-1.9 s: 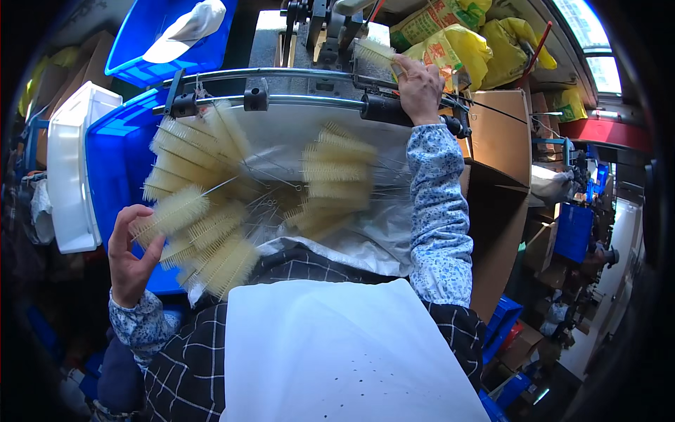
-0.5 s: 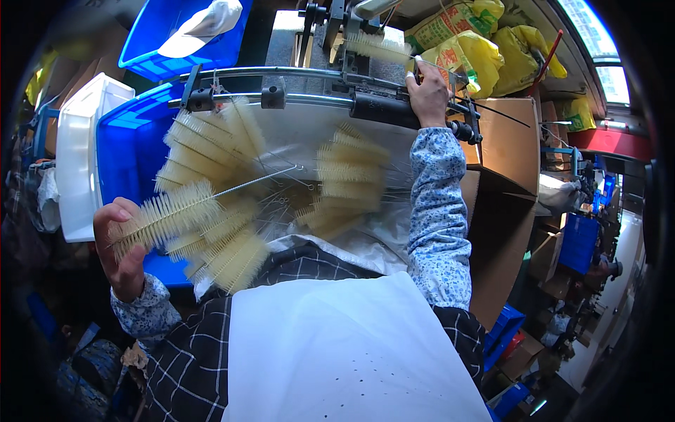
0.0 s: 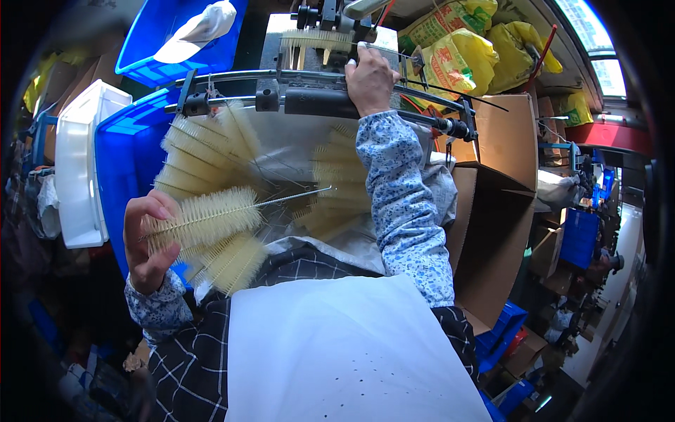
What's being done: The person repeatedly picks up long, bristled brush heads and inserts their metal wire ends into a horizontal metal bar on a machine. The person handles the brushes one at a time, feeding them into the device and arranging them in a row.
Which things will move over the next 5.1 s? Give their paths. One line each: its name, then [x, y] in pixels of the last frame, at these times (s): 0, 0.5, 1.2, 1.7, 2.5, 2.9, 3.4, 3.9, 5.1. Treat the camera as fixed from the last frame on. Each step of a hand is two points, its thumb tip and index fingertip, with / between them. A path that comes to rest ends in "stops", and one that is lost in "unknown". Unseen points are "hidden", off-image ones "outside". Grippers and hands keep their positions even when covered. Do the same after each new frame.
cream bottle brush with wire stem: [320, 41] [361, 47] [382, 109] [341, 155] stops
cream bottle brush with wire stem: [209, 217] [199, 203] [255, 185] [371, 69] [377, 55] [383, 56] [374, 52] [328, 44] [390, 65]
cream bottle brush with wire stem: hidden hidden hidden [222, 217] [224, 213] [199, 203] [194, 202] [196, 202] [205, 203]
black sliding carriage with brush holder: [320, 102] [362, 106] [388, 116] [388, 116] [388, 116] [388, 116] [375, 111] [329, 105] [382, 116]
left hand: [174, 249]/[159, 210] [162, 226]/[153, 198] [209, 197]/[208, 175] [216, 229]/[210, 198] [205, 230]/[203, 212] [166, 227]/[159, 201] [154, 227]/[145, 195] [152, 229]/[144, 195] [159, 220]/[160, 183]
right hand: [353, 63]/[360, 50] [389, 71]/[396, 57] [432, 122]/[429, 104] [384, 88]/[383, 71] [391, 65]/[380, 52] [400, 69]/[403, 49] [400, 76]/[408, 61] [359, 66]/[369, 52] [438, 95]/[434, 87]

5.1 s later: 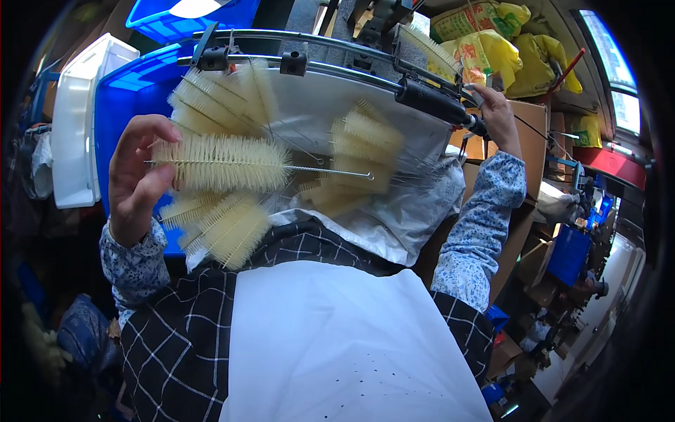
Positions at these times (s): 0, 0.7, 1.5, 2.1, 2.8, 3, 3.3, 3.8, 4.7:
cream bottle brush with wire stem: [430, 51] [442, 107] [376, 131] stops
cream bottle brush with wire stem: [227, 162] [257, 170] [393, 68] [421, 45] [417, 35] [425, 40] [423, 38] [401, 27] [414, 34]
cream bottle brush with wire stem: hidden hidden [213, 163] [219, 163] [195, 159] [192, 164] [204, 158] [177, 169] [187, 151]
black sliding carriage with brush holder: [428, 101] [428, 101] [428, 101] [428, 101] [428, 101] [428, 101] [426, 96] [404, 85] [413, 92]
left hand: [159, 180]/[168, 131] [191, 173]/[203, 131] [208, 182]/[201, 137] [206, 182]/[207, 160] [161, 167]/[140, 145] [161, 173]/[139, 152] [170, 167]/[151, 143] [136, 178]/[120, 160] [135, 162]/[124, 138]
right hand: [477, 91]/[474, 83] [492, 141]/[484, 121] [419, 88]/[413, 63] [441, 62]/[435, 46] [437, 50]/[429, 31] [454, 62]/[466, 48] [451, 67]/[460, 55] [432, 56]/[442, 45] [444, 61]/[452, 50]

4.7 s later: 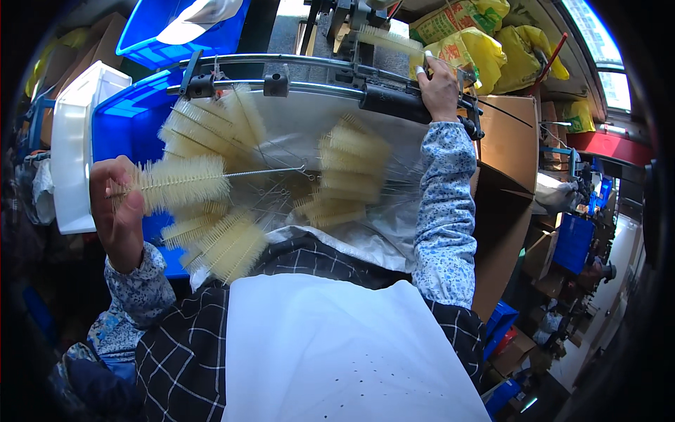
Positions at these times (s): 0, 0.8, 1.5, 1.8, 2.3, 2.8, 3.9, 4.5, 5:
cream bottle brush with wire stem: [391, 42] [361, 145] [361, 145] [361, 145] [361, 145] [361, 145] [361, 145] [361, 145] hidden
cream bottle brush with wire stem: [179, 181] [297, 186] [398, 52] [399, 53] [403, 45] [394, 41] [367, 33] [434, 51] [361, 145]
cream bottle brush with wire stem: hidden hidden [241, 242] [241, 236] [220, 196] [180, 190] [196, 198] [237, 184] [315, 189]
black sliding carriage with brush holder: [391, 102] [409, 107] [409, 107] [409, 107] [409, 107] [398, 102] [371, 96] [412, 107] [412, 107]
left hand: [133, 194]/[122, 173] [249, 198]/[248, 163] [240, 267]/[227, 225] [234, 257]/[231, 221] [192, 215]/[194, 198] [126, 220]/[111, 193] [140, 221]/[124, 193] [177, 190]/[178, 154] [287, 205]/[290, 174]
right hand: [420, 66]/[427, 55] [419, 202]/[400, 160] [417, 68]/[413, 53] [416, 65]/[409, 51] [428, 63]/[430, 44] [425, 69]/[433, 55] [402, 60]/[410, 47] [473, 88]/[470, 81] [340, 184]/[332, 159]

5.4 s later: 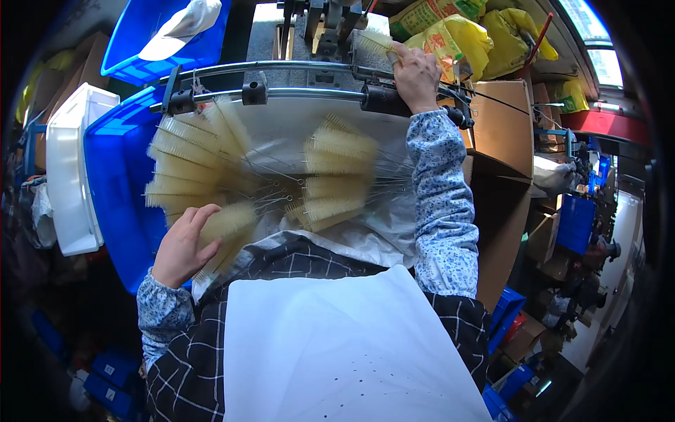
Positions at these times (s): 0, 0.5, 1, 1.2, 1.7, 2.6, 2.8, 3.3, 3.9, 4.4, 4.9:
cream bottle brush with wire stem: [378, 46] [375, 45] [379, 39] [385, 41] [363, 35] [341, 31] [377, 39] [410, 85] [344, 144] stops
cream bottle brush with wire stem: [226, 223] [211, 215] [183, 201] [176, 200] [156, 202] [159, 200] [159, 198] [203, 193] [377, 46] [371, 44] [370, 41]
cream bottle brush with wire stem: hidden hidden [203, 224] [203, 224] [203, 224] [203, 224] [203, 224] [203, 224] [203, 224] [213, 219] [190, 219]
black sliding carriage with brush holder: [391, 101] [391, 101] [391, 101] [389, 101] [367, 97] [346, 95] [381, 100] [389, 102] stops
left hand: [218, 243]/[215, 209] [189, 231]/[184, 208] [149, 231]/[133, 206] [145, 225]/[129, 202] [124, 232]/[106, 206] [124, 230]/[108, 207] [120, 230]/[103, 202] [156, 213]/[151, 170] [211, 233]/[200, 184] [191, 235]/[190, 213] [158, 242]/[150, 213]
right hand: [395, 61]/[394, 46] [390, 58]/[386, 45] [405, 54]/[401, 37] [416, 66]/[425, 50] [395, 58]/[404, 44] [376, 55]/[385, 41] [408, 62]/[412, 49] [455, 113]/[451, 99] [391, 67]/[389, 52] [385, 56]/[383, 45] [384, 53]/[381, 41]

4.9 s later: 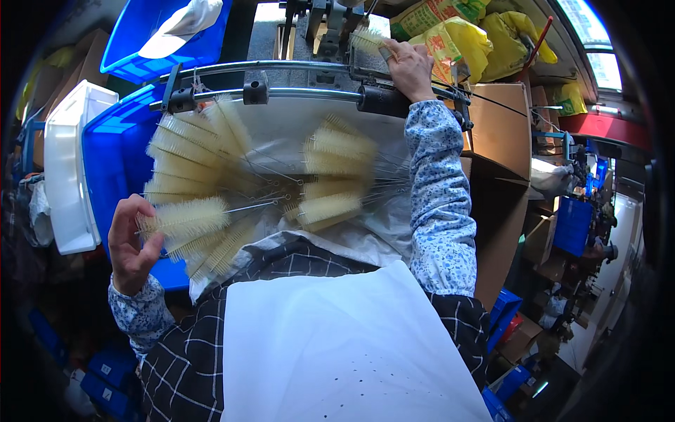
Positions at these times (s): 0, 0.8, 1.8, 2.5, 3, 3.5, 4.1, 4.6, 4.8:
cream bottle brush with wire stem: [371, 42] [386, 43] [339, 29] [369, 36] [413, 46] hidden hidden hidden hidden
cream bottle brush with wire stem: [190, 217] [203, 214] [203, 218] [176, 207] [185, 184] [278, 168] [377, 45] [377, 43] [376, 39]
black sliding carriage with brush holder: [388, 101] [390, 102] [344, 93] [374, 98] [395, 103] stops
left hand: [156, 241]/[149, 212] [169, 238]/[161, 206] [167, 243]/[156, 209] [138, 228]/[126, 197] [132, 195]/[134, 158] [240, 198]/[222, 153] [178, 225]/[171, 211] [195, 235]/[184, 209] [198, 231]/[191, 205]
right hand: [385, 54]/[382, 42] [410, 67]/[424, 50] [373, 53]/[382, 40] [399, 62]/[406, 48] [459, 78]/[455, 73] [310, 161]/[301, 138] [394, 61]/[392, 48] [397, 58]/[388, 43] [396, 51]/[382, 38]

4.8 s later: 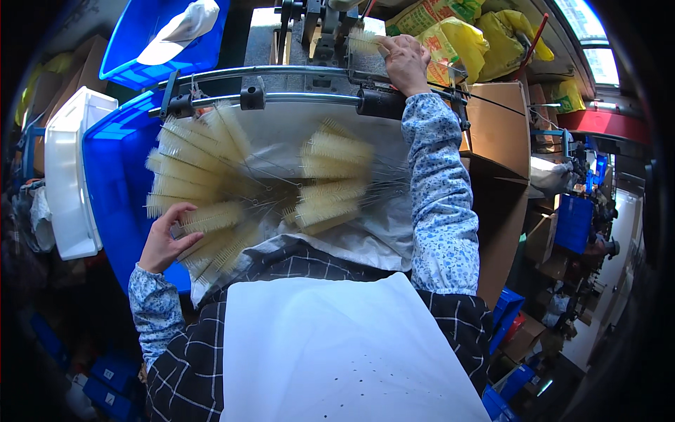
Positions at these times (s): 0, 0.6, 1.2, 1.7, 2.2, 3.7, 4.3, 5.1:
cream bottle brush with wire stem: [369, 41] [384, 45] [362, 39] [309, 33] [352, 38] hidden hidden hidden
cream bottle brush with wire stem: [211, 216] [172, 207] [151, 210] [161, 204] [148, 208] [367, 46] [367, 39] [363, 39]
cream bottle brush with wire stem: hidden hidden hidden hidden hidden [198, 220] [194, 206] [189, 210]
black sliding carriage with brush holder: [387, 104] [389, 104] [367, 100] [311, 96] [357, 99] [386, 103] [386, 103] [368, 99]
left hand: [198, 236]/[190, 210] [139, 228]/[130, 208] [109, 238]/[102, 215] [116, 232]/[109, 207] [98, 234]/[94, 206] [196, 238]/[183, 218] [177, 224]/[169, 200] [166, 235]/[154, 205]
right hand: [390, 53]/[376, 40] [410, 68]/[423, 53] [394, 61]/[400, 49] [344, 53]/[351, 43] [384, 59]/[391, 48] [379, 55]/[378, 46] [386, 50]/[373, 38] [394, 63]/[402, 48]

